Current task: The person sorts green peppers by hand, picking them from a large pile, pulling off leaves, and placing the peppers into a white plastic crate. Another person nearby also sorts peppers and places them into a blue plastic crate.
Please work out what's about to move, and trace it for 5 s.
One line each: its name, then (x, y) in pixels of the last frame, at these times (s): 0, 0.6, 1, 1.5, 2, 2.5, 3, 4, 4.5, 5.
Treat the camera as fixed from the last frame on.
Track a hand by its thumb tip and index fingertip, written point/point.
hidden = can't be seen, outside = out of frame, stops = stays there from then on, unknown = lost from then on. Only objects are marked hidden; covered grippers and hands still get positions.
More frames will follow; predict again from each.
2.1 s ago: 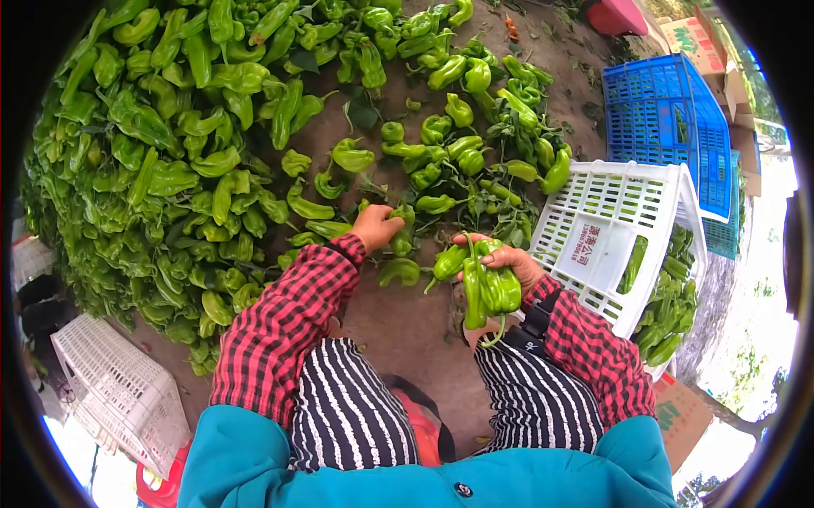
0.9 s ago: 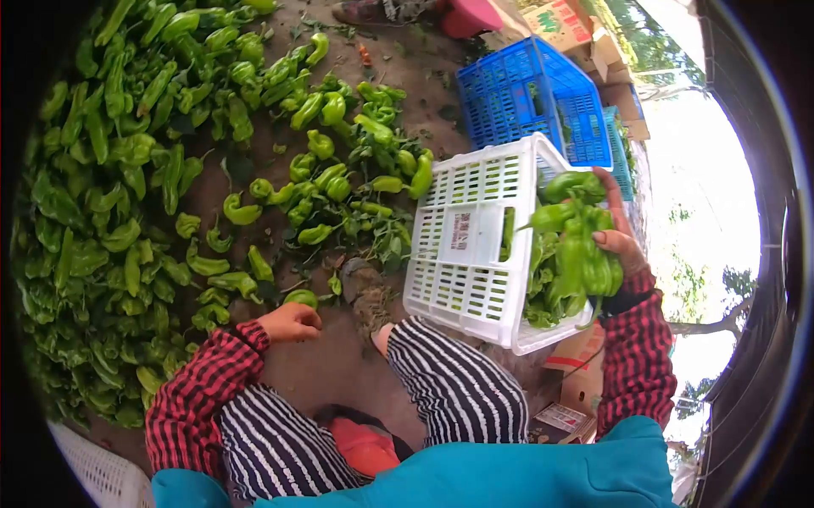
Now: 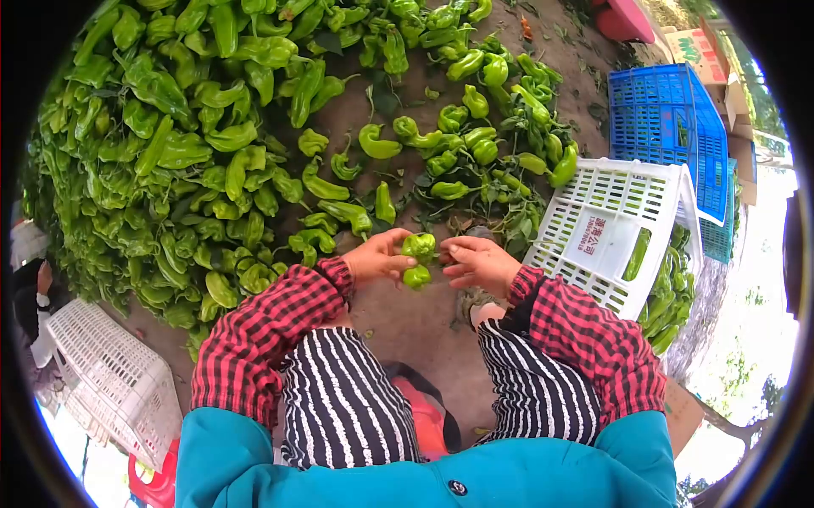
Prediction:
small crinkled green peppers: (417, 258) (460, 263) (452, 305) (503, 280) (492, 268) (502, 270) (502, 273) (527, 309) (661, 232) (562, 337)
long pale green pepper: (346, 215) (334, 208) (419, 249) (493, 230) (488, 217) (495, 212) (487, 214) (512, 244) (737, 156) hidden
pair of large green peppers: (312, 93) (312, 93) (312, 93) (350, 100) (391, 129) (446, 181) (442, 183) (459, 202) (467, 216) (513, 284)
left hand: (415, 262)/(420, 243) (361, 238)/(376, 216) (407, 256)/(416, 220) (350, 125)/(331, 120) (389, 158)/(397, 155) (442, 206)/(451, 232) (445, 210)/(453, 245) (461, 275)/(453, 185) (466, 281)/(462, 206) (487, 345)/(492, 273)
right hand: (450, 254)/(443, 247) (446, 240)/(440, 239) (424, 273)/(412, 255) (486, 239)/(477, 235) (489, 221)/(467, 197) (505, 214)/(464, 208) (503, 216)/(460, 206) (508, 258)/(484, 204) (689, 179)/(652, 165) (536, 297)/(522, 246)

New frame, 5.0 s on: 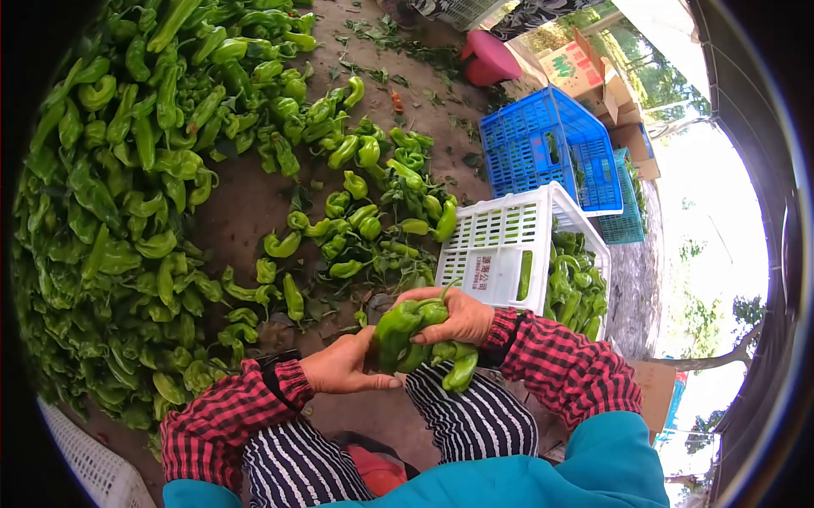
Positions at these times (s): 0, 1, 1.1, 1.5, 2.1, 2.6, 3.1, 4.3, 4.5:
small heap of peppers and leaves: (375, 210) (375, 210) (367, 204) (389, 187) (398, 146) (403, 167) (402, 132) (399, 123) (399, 123)
stubby green pepper with leaves: hidden hidden hidden hidden hidden hidden hidden (355, 148) (345, 162)
left hand: (395, 385)/(386, 330) (298, 366)/(289, 350) (296, 363)/(287, 349) (288, 360)/(281, 344) (284, 348)/(276, 331) (282, 349)/(274, 333) (283, 348)/(275, 334) (293, 300)/(290, 297) (283, 287)/(287, 293)
right hand: (420, 338)/(399, 302) (327, 301)/(297, 283) (298, 310)/(262, 292) (348, 235)/(338, 232) (354, 170)/(345, 151) (388, 282)/(380, 254) (423, 173)/(417, 150) (352, 161)/(366, 150) (356, 162)/(357, 161)

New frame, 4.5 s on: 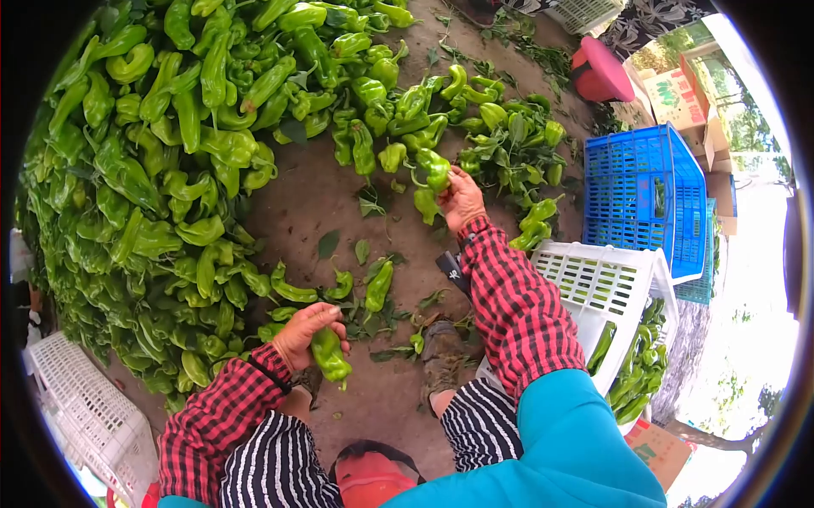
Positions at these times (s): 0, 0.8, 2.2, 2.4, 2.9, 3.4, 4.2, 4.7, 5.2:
wrinkled green pepper: (329, 354) hidden (297, 370) (301, 372) (308, 372) (299, 371) (316, 362) (298, 365) (303, 390)
stubby green pepper with leaves: (434, 169) (329, 285) (316, 335) (319, 340) (334, 345) (323, 342) (335, 330) (356, 319) (368, 339)
tapered green pepper: (541, 212) (541, 212) (541, 212) (541, 212) (541, 212) (535, 215) (436, 289) (411, 359) (413, 369)
left hand: (335, 312)/(339, 316) (342, 293)/(324, 269) (308, 335)/(317, 308) (312, 337)/(320, 313) (323, 332)/(334, 323) (313, 338)/(324, 310) (317, 311)/(333, 316) (294, 302)/(305, 320) (339, 362)/(335, 360)
right hand: (447, 173)/(448, 170) (339, 305)/(336, 274) (485, 171)/(447, 157) (479, 175)/(457, 163) (698, 186)/(707, 162) (519, 230)/(543, 216) (455, 262)/(449, 240) (372, 333)/(365, 305) (370, 352)/(363, 325)

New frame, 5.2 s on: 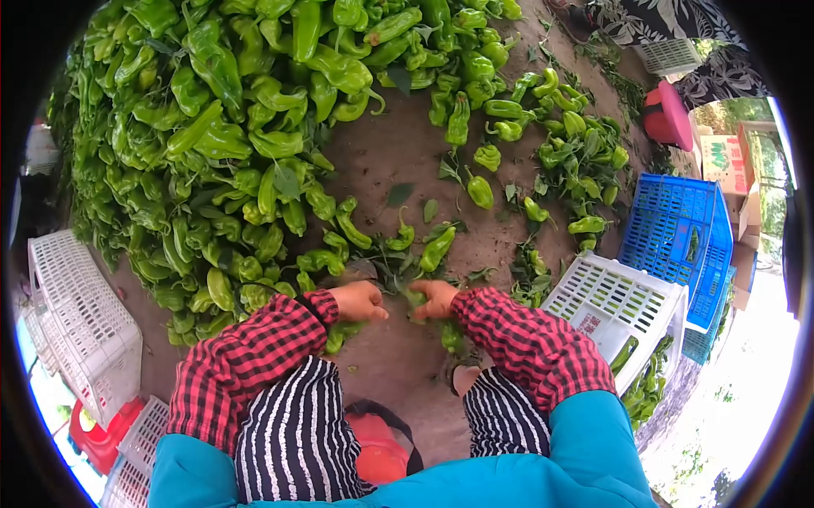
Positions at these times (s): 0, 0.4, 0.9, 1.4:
wrinkled green pepper: (340, 334) (325, 314) (304, 283) (323, 326)
stubby green pepper with leaves: (415, 297) (419, 265) (435, 234) (414, 281)
tapered green pepper: (452, 337) (470, 275) (479, 263) (461, 306)
twisted green pepper: (334, 244) (337, 251) (323, 230) (367, 299)
left hand: (387, 313)/(379, 311) (326, 277)/(328, 251) (321, 233)/(315, 217) (368, 306)/(389, 252)
right hand: (415, 310)/(411, 283) (432, 244)/(419, 221) (456, 218)/(448, 201) (436, 266)/(416, 243)

